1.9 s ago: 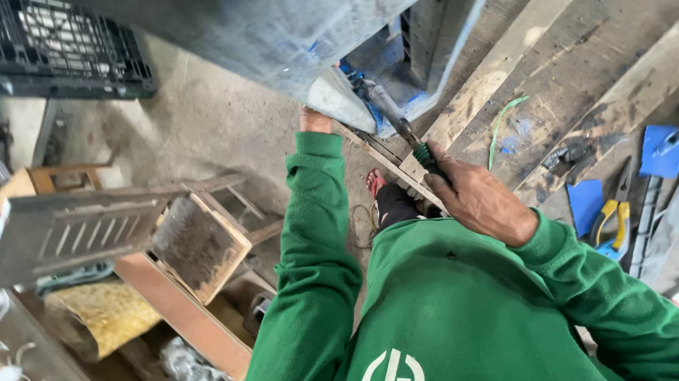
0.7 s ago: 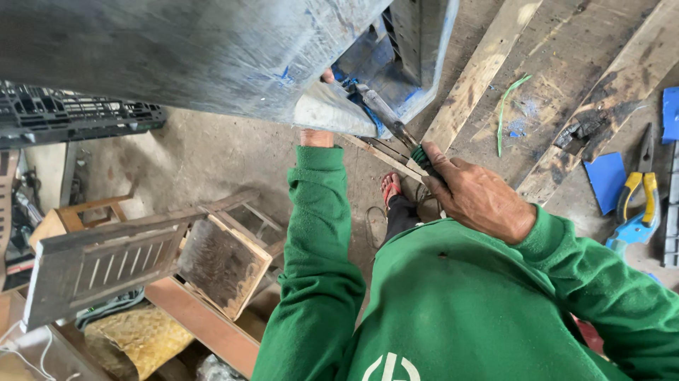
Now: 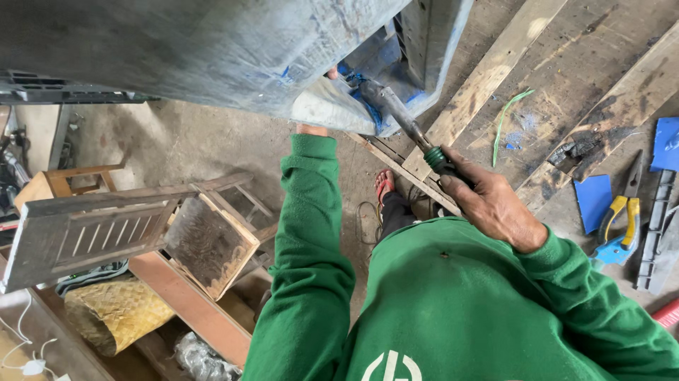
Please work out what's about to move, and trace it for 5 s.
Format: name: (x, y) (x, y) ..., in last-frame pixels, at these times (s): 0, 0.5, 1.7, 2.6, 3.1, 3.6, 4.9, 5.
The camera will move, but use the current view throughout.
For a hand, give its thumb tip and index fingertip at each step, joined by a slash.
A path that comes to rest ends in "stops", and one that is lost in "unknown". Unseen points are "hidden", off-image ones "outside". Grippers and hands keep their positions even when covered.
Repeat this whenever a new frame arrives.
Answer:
soldering iron with green and black handle: (429, 151) (422, 154) (422, 147) (437, 141) (435, 141) (430, 144) (445, 149) (444, 149)
left hand: (300, 58)/(319, 50) (312, 71)/(327, 59) (365, 126)/(349, 90) (369, 123)/(351, 89) (364, 127)/(348, 90) (367, 126)/(353, 92) (349, 85)/(349, 83) (363, 88)/(344, 75)
right hand: (448, 183)/(446, 150) (440, 187)/(439, 153) (440, 181)/(436, 137) (462, 171)/(454, 136) (458, 170)/(450, 134) (452, 174)/(444, 135) (465, 179)/(460, 143) (462, 180)/(458, 141)

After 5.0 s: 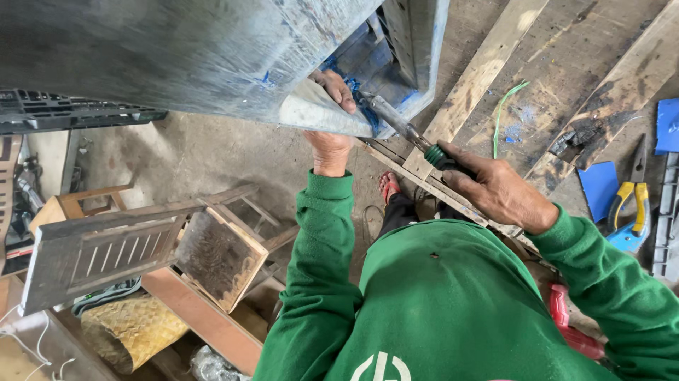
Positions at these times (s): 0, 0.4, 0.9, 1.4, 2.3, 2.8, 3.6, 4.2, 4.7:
soldering iron with green and black handle: (429, 149) (426, 151) (423, 145) (423, 143) (434, 146) (429, 154) (420, 155) (414, 142) (412, 134)
left hand: (346, 97)/(327, 86) (335, 99)/(325, 88) (304, 94)/(321, 90) (312, 93)/(324, 92) (341, 91)/(333, 95) (342, 98)/(334, 98) (325, 106)/(330, 98) (302, 101)/(324, 102) (307, 100)/(329, 104)
right hand: (448, 179)/(442, 141) (444, 179)/(438, 139) (444, 179)/(430, 131) (444, 176)/(429, 130) (454, 175)/(446, 139) (449, 181)/(440, 146) (434, 182)/(430, 145) (434, 162)/(426, 134) (433, 153)/(423, 125)

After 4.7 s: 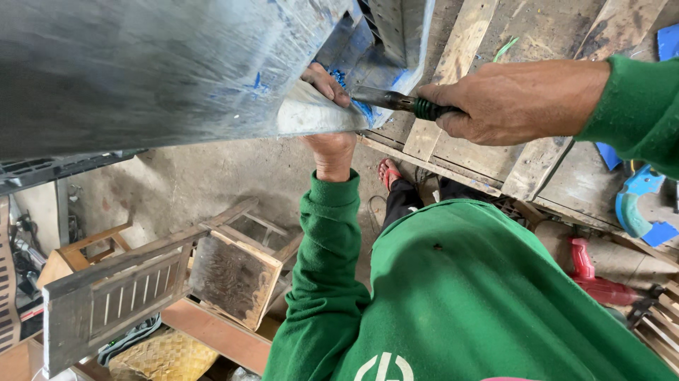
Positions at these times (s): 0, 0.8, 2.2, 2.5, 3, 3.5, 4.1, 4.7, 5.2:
soldering iron with green and black handle: (417, 106) (445, 133) (431, 103) (427, 102) (430, 104) (432, 106) (439, 114) (442, 117) (454, 118)
left hand: (299, 89)/(322, 91) (327, 81)/(325, 84) (317, 71)/(319, 72) (295, 127)/(298, 67) (328, 103)/(298, 73) (334, 99)/(299, 73) (333, 97)/(302, 75) (340, 129)/(315, 68) (349, 105)/(338, 90)
right hand: (445, 121)/(426, 94) (473, 158)/(459, 125) (456, 118)/(433, 85) (457, 119)/(432, 80) (460, 121)/(433, 85) (465, 120)/(437, 90) (470, 127)/(446, 103) (474, 130)/(448, 100) (478, 138)/(454, 105)

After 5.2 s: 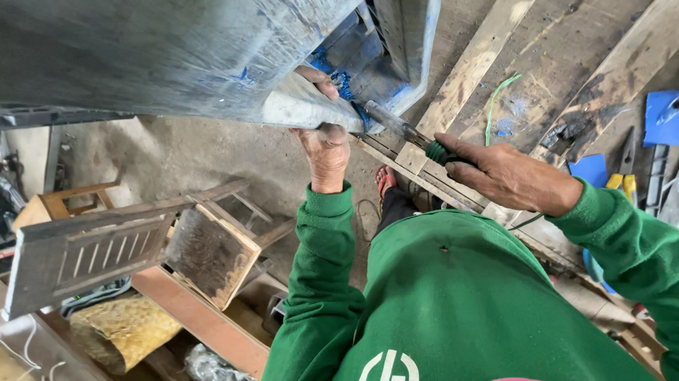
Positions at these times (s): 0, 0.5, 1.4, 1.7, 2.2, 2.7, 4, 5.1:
soldering iron with green and black handle: (430, 147) (431, 155) (438, 170) (438, 165) (437, 161) (438, 155) (450, 166) (440, 170)
left hand: (336, 116)/(328, 100) (356, 134)/(330, 86) (355, 135)/(328, 84) (335, 111)/(350, 113) (328, 118)/(345, 122) (347, 124)/(325, 94) (355, 126)/(323, 91) (320, 141)/(306, 116)
right hand: (447, 170)/(433, 135) (448, 179)/(440, 143) (458, 192)/(449, 159) (455, 188)/(446, 154) (452, 185)/(445, 145) (455, 179)/(443, 140) (473, 192)/(462, 157) (474, 203)/(447, 182)

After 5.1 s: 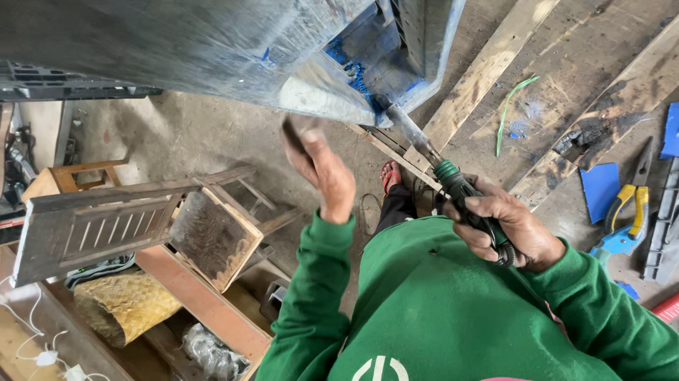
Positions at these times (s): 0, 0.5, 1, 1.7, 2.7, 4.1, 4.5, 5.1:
soldering iron with green and black handle: (441, 167) (426, 161) (439, 174) (589, 174) (633, 109) stops
red heat gun: (560, 327) (560, 327) (560, 327) (560, 327) (560, 327) (561, 342) (561, 355) outside
left hand: (321, 131)/(311, 105) (427, 172)/(449, 181) (450, 194)/(460, 201) (505, 229)/(501, 224) (482, 213)/(487, 208) (463, 241)/(463, 232) (458, 247)/(458, 237) (442, 293)/(470, 272)
right hand: (473, 202)/(448, 179) (458, 185)/(451, 152) (481, 207)/(462, 176) (582, 215)/(616, 182) (498, 203)/(532, 186) (522, 314)/(516, 312) (493, 327)/(496, 324) outside

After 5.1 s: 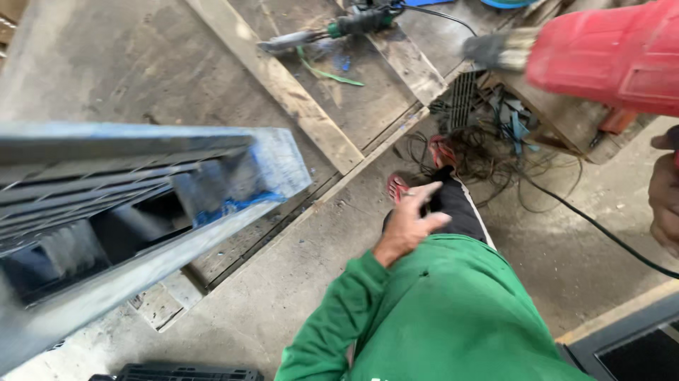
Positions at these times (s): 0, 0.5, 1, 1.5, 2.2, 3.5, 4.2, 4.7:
red heat gun: (610, 58) (498, 98) (349, 151) (275, 113) (234, 132) (221, 144) (231, 150) (234, 145)
left hand: (449, 219)/(440, 180) (361, 255)/(367, 246) (359, 227)/(347, 211) (245, 275)/(214, 300) (217, 215)/(201, 233) (262, 187)/(249, 204) (212, 270)/(195, 248) (208, 202)/(192, 234)
right hand: (671, 197)/(662, 193) (604, 269)/(590, 248) (428, 173)/(424, 169) (360, 113)/(373, 123) (317, 116)/(326, 121) (296, 111)/(295, 115) (308, 122)/(303, 120) (311, 117)/(304, 118)

